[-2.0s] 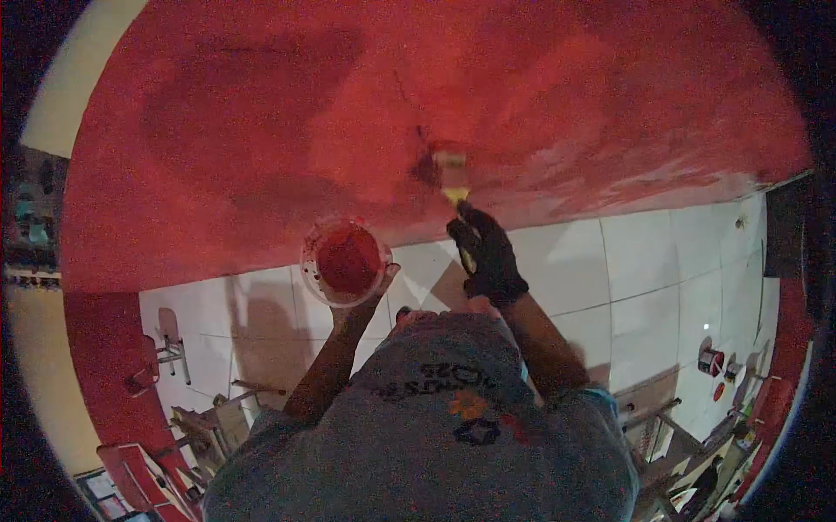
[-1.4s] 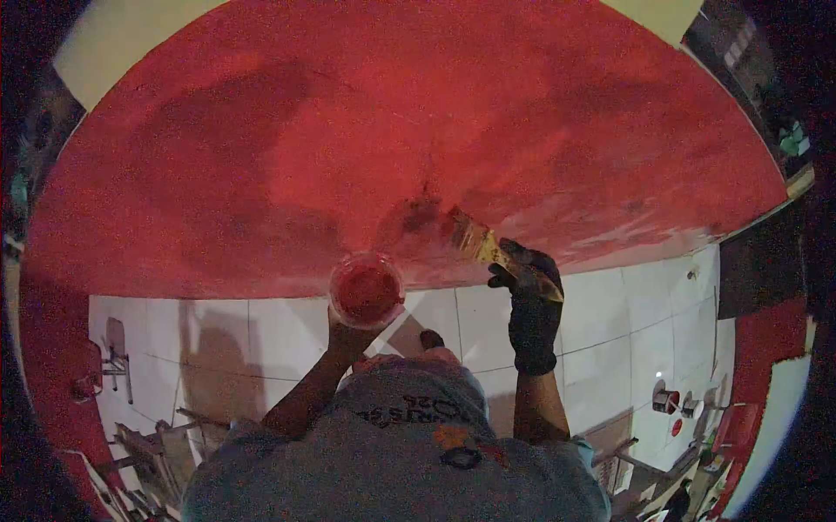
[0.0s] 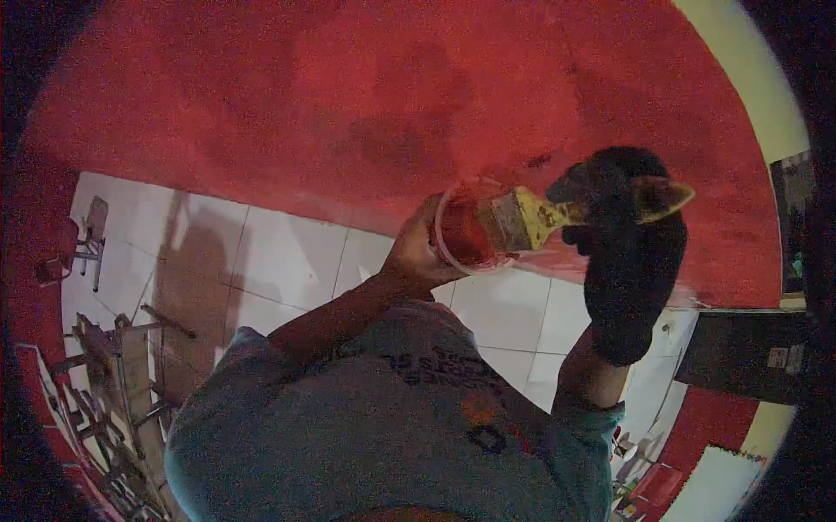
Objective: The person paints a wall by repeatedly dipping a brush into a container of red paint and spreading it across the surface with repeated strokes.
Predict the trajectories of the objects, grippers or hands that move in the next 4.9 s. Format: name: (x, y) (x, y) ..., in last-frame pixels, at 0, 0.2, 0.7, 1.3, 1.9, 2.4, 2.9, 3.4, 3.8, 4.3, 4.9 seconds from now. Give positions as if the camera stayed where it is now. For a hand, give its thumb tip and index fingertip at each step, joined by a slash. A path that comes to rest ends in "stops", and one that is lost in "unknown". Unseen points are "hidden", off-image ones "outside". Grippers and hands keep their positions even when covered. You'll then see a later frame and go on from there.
yellow-handled paintbrush: (555, 214) (536, 213) (517, 208) (568, 208) (549, 217) (656, 141) (603, 125) (584, 117) (545, 137) (623, 120) (549, 106)
clear plastic cup of red paint: (475, 226) (474, 232) (468, 233) (469, 225) (478, 205) (485, 192) (435, 197) (412, 204) (381, 213) (358, 218) (325, 233)
left hand: (468, 230)/(468, 192) (478, 267)/(464, 196) (480, 267)/(460, 198) (448, 203)/(459, 189) (498, 248)/(479, 172) (501, 245)/(468, 150) (471, 244)/(430, 157) (451, 252)/(391, 167) (423, 255)/(360, 180) (399, 261)/(347, 186) (357, 278)/(314, 188)
right hand: (590, 171)/(585, 167) (548, 172)/(549, 184) (533, 166)/(530, 174) (619, 188)/(612, 176) (563, 234)/(576, 215) (654, 156)/(659, 164) (590, 160)/(611, 138) (577, 149)/(584, 135) (539, 169)/(537, 160) (617, 156)/(627, 148) (532, 133)/(539, 125)

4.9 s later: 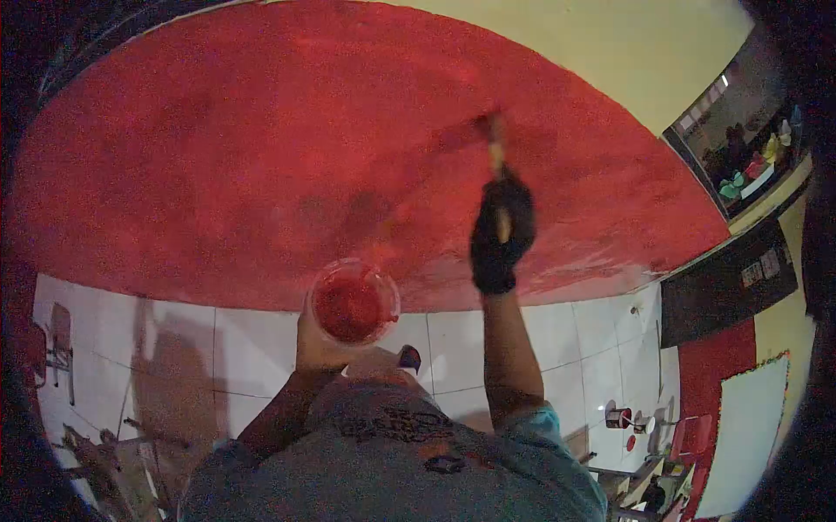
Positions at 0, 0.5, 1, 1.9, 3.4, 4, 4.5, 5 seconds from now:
yellow-handled paintbrush: (499, 170) (467, 252) (422, 247) (480, 227) (524, 198) (533, 209) (542, 196) (519, 198)
clear plastic cup of red paint: (353, 303) (371, 285) (394, 274) (412, 249) (423, 234) (421, 239) (428, 241) (414, 245)
left hand: (390, 332)/(333, 268) (393, 313)/(359, 262) (404, 291)/(376, 248) (427, 275)/(393, 230) (453, 265)/(416, 209) (452, 271)/(411, 221) (458, 276)/(415, 222) (442, 280)/(407, 230)
right hand: (492, 192)/(495, 184) (494, 255)/(500, 247) (427, 233)/(436, 216) (503, 235)/(509, 210) (516, 223)/(519, 214) (525, 236)/(531, 229) (530, 221)/(542, 204) (505, 225)/(510, 208)

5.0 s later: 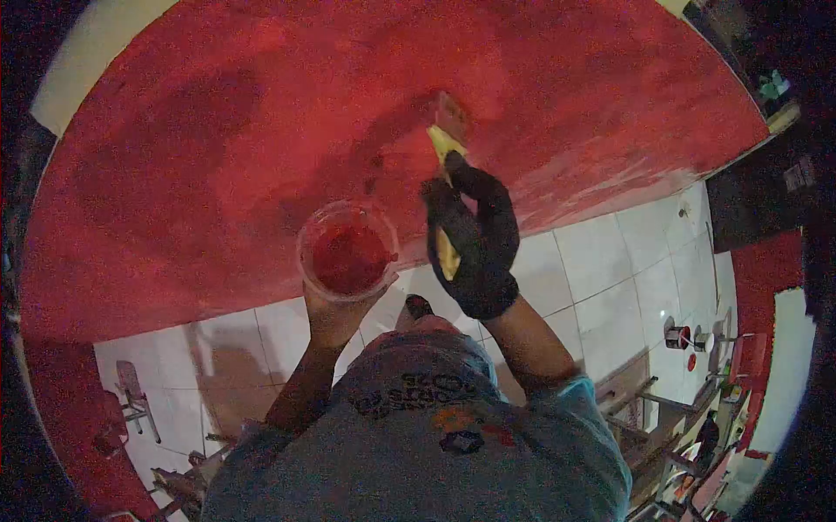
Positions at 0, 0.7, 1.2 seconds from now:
yellow-handled paintbrush: (447, 163) (458, 185) (411, 179)
clear plastic cup of red paint: (347, 251) (342, 251) (305, 268)
left hand: (391, 283)/(336, 235) (385, 284)/(344, 242) (349, 288)/(281, 251)
right hand: (439, 207)/(431, 187) (459, 212)/(461, 195) (403, 206)/(412, 183)

